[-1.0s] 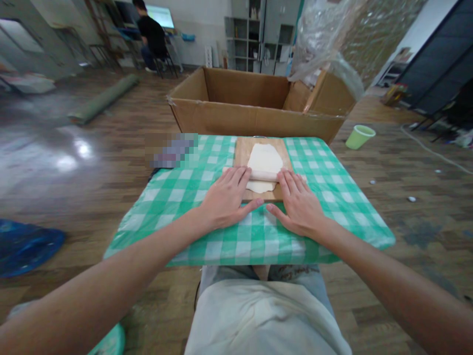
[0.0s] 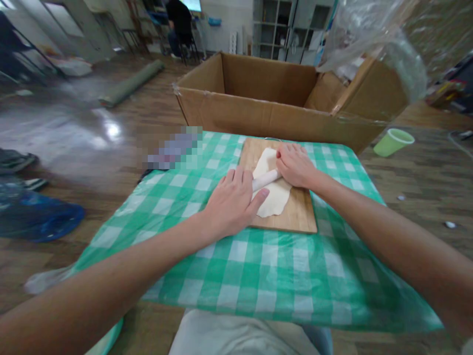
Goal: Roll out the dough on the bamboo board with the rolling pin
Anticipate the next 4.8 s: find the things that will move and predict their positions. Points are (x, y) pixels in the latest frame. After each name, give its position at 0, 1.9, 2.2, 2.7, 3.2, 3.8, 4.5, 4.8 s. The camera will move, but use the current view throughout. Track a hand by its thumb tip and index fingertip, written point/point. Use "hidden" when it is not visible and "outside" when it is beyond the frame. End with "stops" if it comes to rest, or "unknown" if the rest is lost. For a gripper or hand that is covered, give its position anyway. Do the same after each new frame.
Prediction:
wooden rolling pin: (265, 179) (269, 183) (276, 194) (292, 200) (289, 195) (284, 189) (300, 191) (307, 197)
left hand: (266, 190)/(254, 187) (273, 176)/(259, 162) (293, 195)/(273, 168) (312, 232)/(290, 190) (307, 220)/(288, 184) (299, 199)/(287, 174) (327, 240)/(306, 186) (333, 251)/(311, 193)
right hand: (279, 159)/(277, 158) (266, 165)/(263, 148) (279, 173)/(276, 154) (300, 191)/(296, 170) (296, 184)/(288, 167) (282, 169)/(274, 158) (297, 180)/(288, 162) (303, 185)/(290, 169)

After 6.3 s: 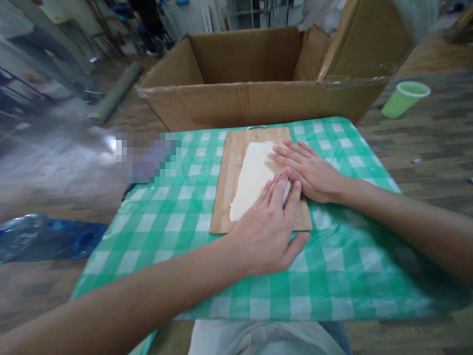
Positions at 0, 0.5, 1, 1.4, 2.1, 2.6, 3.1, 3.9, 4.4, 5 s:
wooden rolling pin: (287, 187) (301, 183) (279, 184) (271, 190) (278, 191) (264, 191) (260, 198) (268, 217) (270, 211) (278, 215)
flat sheet of dough: (257, 179) (259, 182) (257, 178) (261, 183) (260, 180) (262, 188) (261, 185) (260, 186) (264, 185) (262, 183)
left hand: (309, 237)/(300, 187) (329, 253)/(319, 192) (295, 221)/(290, 182) (272, 212)/(271, 183) (282, 210)/(275, 179) (263, 222)/(261, 187) (250, 207)/(254, 179) (269, 234)/(260, 196) (270, 194)/(261, 172) (269, 226)/(257, 209)
right hand: (285, 173)/(269, 157) (303, 178)/(285, 160) (277, 170)/(264, 152) (258, 165)/(248, 151) (267, 165)/(259, 149) (248, 163)/(243, 150) (275, 203)/(272, 175) (286, 217)/(283, 183) (287, 225)/(281, 193) (298, 207)/(307, 207)

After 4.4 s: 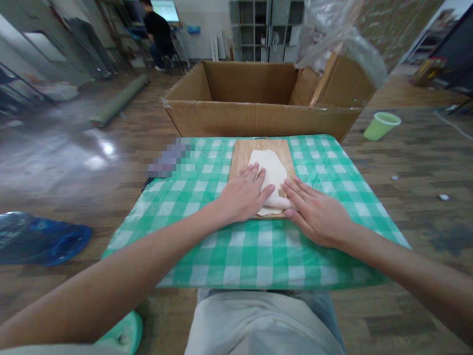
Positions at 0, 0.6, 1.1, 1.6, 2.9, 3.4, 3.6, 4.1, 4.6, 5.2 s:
wooden rolling pin: (272, 201) (279, 204) (264, 207) (263, 210) (262, 185) (261, 182) (261, 175) (263, 177) (256, 173) (262, 181)
left hand: (273, 187)/(265, 171) (271, 211)/(261, 200) (249, 199)/(246, 206) (250, 207)/(246, 207) (255, 170)/(249, 168) (257, 162)/(251, 157) (254, 152)/(249, 149) (257, 160)/(253, 158) (250, 152)/(248, 153) (257, 168)/(254, 165)
right hand: (286, 210)/(281, 187) (294, 197)/(301, 200) (278, 199)/(285, 203) (278, 206)/(285, 210) (271, 165)/(274, 151) (272, 158)/(272, 146) (276, 140)/(274, 138) (274, 145)/(275, 147) (263, 146)/(262, 143) (279, 163)/(278, 162)

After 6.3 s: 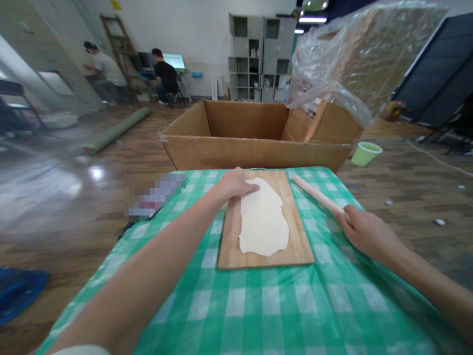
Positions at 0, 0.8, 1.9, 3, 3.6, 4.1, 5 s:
wooden rolling pin: (325, 202) (314, 206) (314, 206) (314, 206) (314, 206) (314, 206) (317, 212)
left hand: (259, 188)/(245, 183) (262, 177)/(259, 179) (253, 187)/(248, 191) (258, 203)/(254, 186) (257, 205)/(246, 188) (256, 206)/(248, 186) (241, 190)/(240, 185)
right hand: (336, 214)/(347, 226) (258, 177)/(259, 175) (285, 211)/(271, 197) (259, 199)/(254, 184) (262, 201)/(258, 194) (263, 196)/(254, 185) (298, 188)/(316, 193)

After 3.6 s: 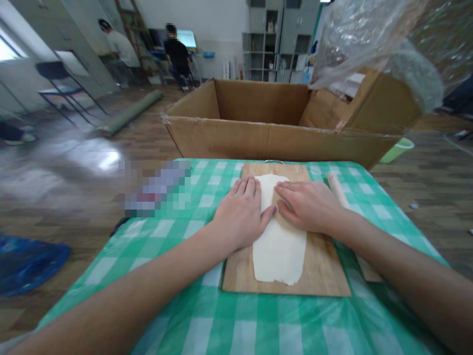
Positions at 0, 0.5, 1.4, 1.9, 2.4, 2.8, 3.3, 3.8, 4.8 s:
wooden rolling pin: (347, 213) (347, 213) (350, 222) (344, 184) (274, 199) (285, 195) (282, 182) (280, 176) (283, 196)
flat sheet of dough: (279, 230) (279, 231) (277, 225) (286, 240) (287, 246) (285, 237) (283, 236) (282, 236) (282, 229)
left hand: (274, 207)/(260, 184) (273, 208)/(262, 182) (254, 185)/(253, 179) (257, 184)/(255, 179) (278, 196)/(270, 181) (277, 185)/(268, 172) (272, 163)/(269, 156) (265, 158)/(265, 156) (269, 182)/(263, 174)
right hand: (280, 202)/(274, 191) (281, 196)/(270, 181) (324, 188)/(348, 196) (314, 167)/(320, 175) (278, 196)/(283, 193) (298, 181)/(294, 177) (294, 163)/(293, 162) (294, 156)/(290, 153) (293, 188)/(300, 173)

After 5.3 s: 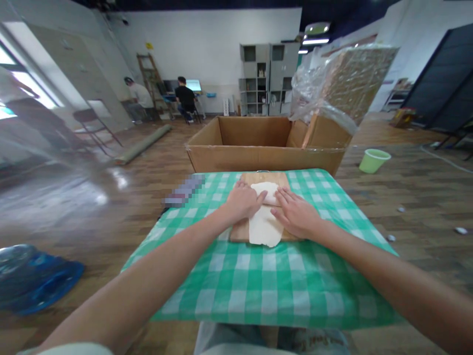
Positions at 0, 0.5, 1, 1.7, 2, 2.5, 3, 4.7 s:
wooden rolling pin: (269, 200) (266, 186) (265, 181) (271, 190) (272, 195) (271, 185) (281, 176) (268, 184)
left hand: (266, 194)/(251, 191) (266, 169)/(261, 163) (264, 162)/(265, 159) (271, 184)/(263, 176) (273, 199)/(264, 181) (266, 179)/(259, 183) (258, 185)/(253, 186) unknown
right hand: (272, 210)/(275, 193) (271, 177)/(274, 170) unknown

